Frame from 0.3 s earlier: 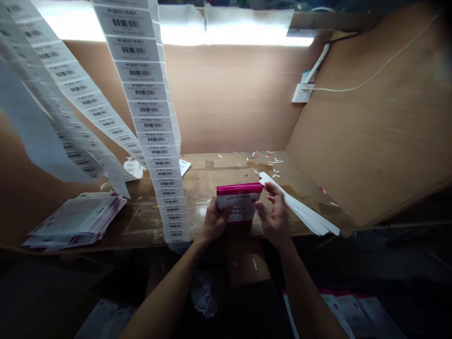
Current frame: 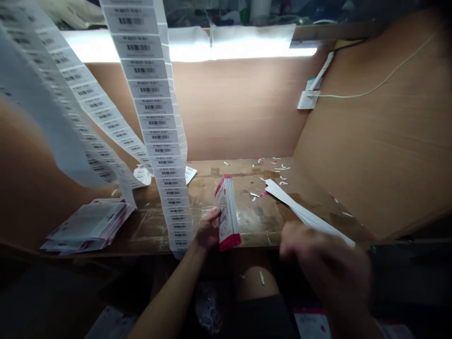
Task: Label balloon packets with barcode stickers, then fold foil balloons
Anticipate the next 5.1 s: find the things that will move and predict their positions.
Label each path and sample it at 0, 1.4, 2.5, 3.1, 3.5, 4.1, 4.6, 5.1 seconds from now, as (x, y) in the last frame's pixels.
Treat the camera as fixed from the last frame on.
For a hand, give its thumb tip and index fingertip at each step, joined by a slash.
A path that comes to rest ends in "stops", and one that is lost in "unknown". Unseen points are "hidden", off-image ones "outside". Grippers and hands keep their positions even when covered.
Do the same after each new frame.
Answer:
stack of pink and white balloon packets: (227, 213) (238, 251) (232, 291) (219, 300) (206, 303) (177, 226) (180, 225) (170, 232)
long strip of barcode labels: (161, 141) (161, 141) (161, 141) (161, 141) (161, 141) (174, 160) (168, 165) (161, 173)
white paper band: hidden (242, 239) (233, 282) (217, 296) (203, 301) (179, 224) (183, 222) (174, 232)
barcode sticker: hidden hidden hidden hidden hidden hidden (201, 279) (218, 284)
left hand: (223, 209)/(224, 207) (237, 243)/(225, 229) unknown
right hand: (293, 249)/(287, 255) (248, 234)/(262, 238) (242, 277)/(239, 273) (227, 285)/(227, 281) (217, 294)/(215, 285) (189, 279)/(193, 270) (206, 285)/(205, 285) (227, 285)/(227, 286)

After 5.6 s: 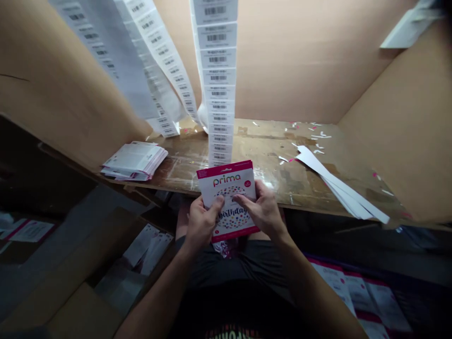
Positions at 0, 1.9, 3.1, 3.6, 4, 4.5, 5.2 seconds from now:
stack of pink and white balloon packets: hidden (137, 153) (250, 169) (238, 182) (250, 187) (257, 200) (261, 210)
white paper band: hidden hidden hidden (334, 184) (328, 155) (267, 194) (265, 204)
left hand: (229, 201)/(225, 194) (132, 164)/(135, 157) (245, 169)/(247, 167) (236, 180)/(239, 180) (243, 184)/(242, 174) (253, 190)/(247, 183) (257, 204)/(249, 193)

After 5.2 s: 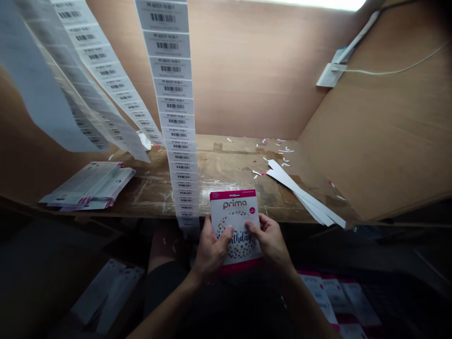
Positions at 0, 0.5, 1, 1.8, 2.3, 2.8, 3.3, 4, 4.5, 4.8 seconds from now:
stack of pink and white balloon packets: (236, 231) (242, 247) (230, 241) (231, 243) (227, 243) (147, 210) (186, 193) (197, 196) (191, 197) (190, 203)
long strip of barcode labels: (177, 118) (177, 118) (177, 118) (177, 118) (177, 118) (177, 118) (176, 127) (187, 131) (173, 140) (157, 132)
white paper band: (239, 223) (198, 245) (191, 249) (226, 242) (224, 245) (149, 213) (189, 194) (200, 196) (194, 198) (193, 207)
barcode sticker: hidden hidden hidden hidden hidden hidden (198, 235) (211, 237) (229, 244) (210, 227)
left hand: (231, 225)/(224, 213) (237, 234)/(242, 239) (214, 241)/(229, 239) (213, 237)/(221, 234) (213, 241)/(216, 235) (153, 224)/(152, 217) (186, 198)/(186, 192) (196, 200)/(194, 194) (192, 200)/(189, 195) (192, 214)/(189, 209)
right hand: (248, 222)/(245, 218) (246, 236)/(241, 231) (242, 236)/(242, 225) unknown

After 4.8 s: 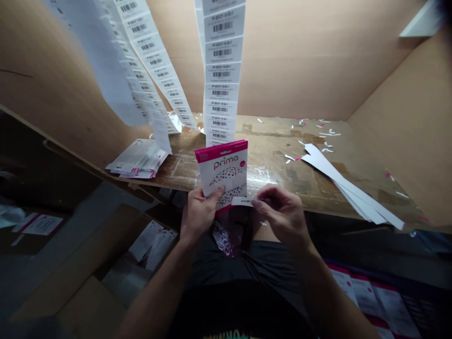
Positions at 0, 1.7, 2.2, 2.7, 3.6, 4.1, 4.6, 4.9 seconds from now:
stack of pink and white balloon packets: hidden (138, 156) (137, 152) (196, 193) (264, 163) (266, 181) (269, 191) (273, 203)
white paper band: hidden hidden hidden hidden hidden (352, 182) (301, 182) (273, 198)
left hand: (225, 188)/(221, 183) (169, 177)/(171, 180) (129, 169)/(129, 163) (165, 213)/(167, 214) (259, 169)/(253, 163) (259, 181)/(254, 176) (263, 188)/(257, 181) (266, 195)/(260, 188)

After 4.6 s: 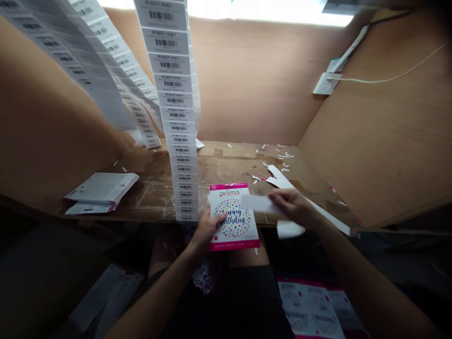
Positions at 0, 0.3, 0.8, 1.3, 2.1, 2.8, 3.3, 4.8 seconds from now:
stack of pink and white balloon packets: (233, 217) (236, 229) (232, 239) (223, 249) (191, 233) (197, 198) (199, 202) (199, 218)
long strip of barcode labels: (177, 118) (177, 118) (177, 118) (177, 118) (177, 118) (203, 138) (204, 140) (180, 108)
white paper band: (261, 204) (239, 222) (235, 234) (225, 242) (195, 229) (200, 193) (202, 197) (203, 215)
barcode sticker: hidden hidden hidden hidden hidden (206, 237) (218, 238) (215, 228)
left hand: (229, 214)/(225, 207) (231, 221)/(227, 214) (228, 231)/(226, 223) unknown
right hand: (269, 195)/(278, 207) (245, 220)/(258, 225) (244, 228)/(245, 225) (235, 238)/(235, 232) (218, 217)/(219, 216) (216, 236)/(222, 221) (223, 241)/(222, 236) (222, 226)/(227, 228)

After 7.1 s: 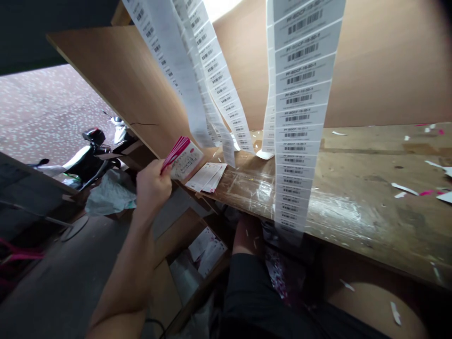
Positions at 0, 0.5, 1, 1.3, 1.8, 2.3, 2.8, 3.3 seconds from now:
stack of pink and white balloon packets: (183, 158) (426, 226) (350, 197) (357, 224) (349, 230) (368, 257) (363, 271) (337, 286)
white paper band: hidden hidden hidden outside outside (388, 254) (374, 269) (343, 275)
left hand: (172, 167)/(175, 166) (370, 218)/(358, 190) (353, 193)/(335, 184) (348, 213)/(351, 211) (341, 220)/(336, 214) (375, 247)/(347, 224) (363, 257)/(344, 235) (313, 260)/(344, 267)

